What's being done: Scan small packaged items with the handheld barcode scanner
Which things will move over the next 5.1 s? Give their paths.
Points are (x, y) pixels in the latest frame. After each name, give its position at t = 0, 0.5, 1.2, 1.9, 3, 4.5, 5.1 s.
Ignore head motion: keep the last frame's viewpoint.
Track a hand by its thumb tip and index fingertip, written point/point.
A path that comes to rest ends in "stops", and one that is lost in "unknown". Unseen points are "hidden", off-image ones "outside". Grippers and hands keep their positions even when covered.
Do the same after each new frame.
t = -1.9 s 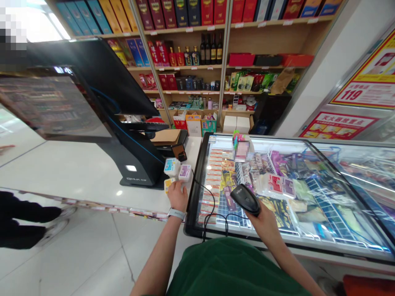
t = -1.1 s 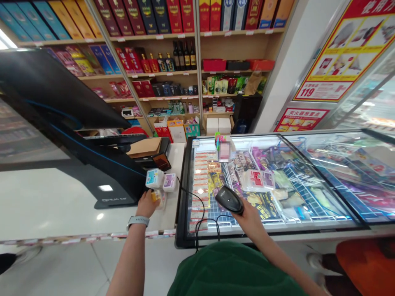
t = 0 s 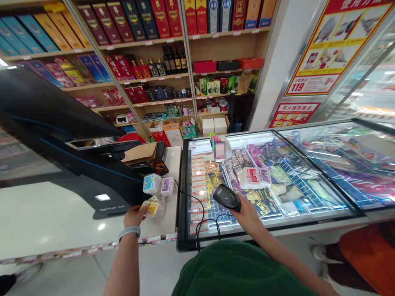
black handheld barcode scanner: (226, 197) (227, 198) (227, 199) (231, 199) (230, 198) (233, 180) (221, 188)
small yellow-labeled plastic box: (149, 208) (153, 208) (164, 194) (183, 183) (188, 174) (190, 170) (191, 171)
left hand: (150, 205)/(143, 208) (146, 211)/(144, 211) (160, 202)/(158, 202) (176, 191)/(173, 187) (185, 183)/(181, 179) (186, 178)/(182, 175) (189, 179)/(185, 176)
right hand: (233, 208)/(230, 198) (234, 209)/(231, 201) (234, 210)/(231, 198) (236, 210)/(235, 202) (236, 209)/(234, 199) (236, 191)/(236, 182) (230, 197)/(226, 189)

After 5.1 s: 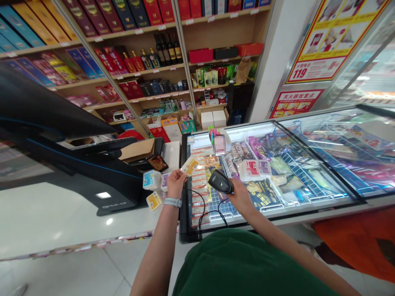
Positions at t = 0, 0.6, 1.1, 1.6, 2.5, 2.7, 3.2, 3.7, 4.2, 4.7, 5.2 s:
small yellow-labeled plastic box: (189, 166) (189, 166) (189, 167) (189, 167) (189, 167) (189, 166) (190, 166) (190, 166) (189, 167) (190, 167) (197, 169)
left hand: (187, 174)/(184, 171) (186, 174)/(183, 171) (187, 175)/(183, 172) (187, 176)/(183, 173) (187, 176)/(183, 173) (187, 176)/(183, 174) (188, 175)/(183, 173) (188, 175)/(184, 173) (188, 175)/(184, 173) (188, 175)/(184, 173) (196, 176)/(192, 175)

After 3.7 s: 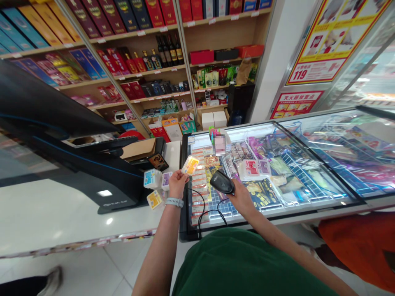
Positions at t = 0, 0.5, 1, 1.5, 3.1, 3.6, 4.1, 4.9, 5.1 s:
black handheld barcode scanner: (222, 183) (222, 183) (222, 183) (225, 184) (250, 187) (250, 192) (242, 187) (232, 187) (231, 187)
small yellow-labeled plastic box: (190, 165) (190, 166) (190, 166) (197, 167) (251, 165) stops
left hand: (188, 174)/(184, 172) (188, 174)/(184, 172) (188, 174)/(184, 172) (196, 175)/(192, 174) (249, 173)/(243, 173) (247, 176)/(241, 176) unknown
right hand: (229, 191)/(227, 185) (229, 191)/(226, 185) (229, 192)/(226, 184) (231, 192)/(229, 184) (254, 198)/(253, 192) (253, 198)/(253, 191) (246, 198)/(245, 189) (236, 195)/(236, 187) (236, 195)/(235, 187)

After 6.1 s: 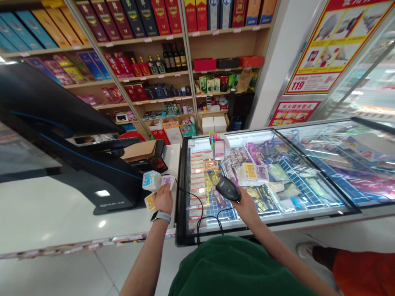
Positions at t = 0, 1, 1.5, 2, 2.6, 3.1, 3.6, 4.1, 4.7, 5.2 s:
small purple-labeled plastic box: (168, 182) (193, 196) (194, 199) (196, 197) (194, 201) (186, 200) (185, 192) (184, 184) (189, 175) (192, 173)
left hand: (169, 191)/(170, 184) (186, 197)/(191, 195) (188, 197)/(191, 195) (198, 201)/(188, 189) (194, 211)/(186, 199) (184, 206)/(185, 205) unknown

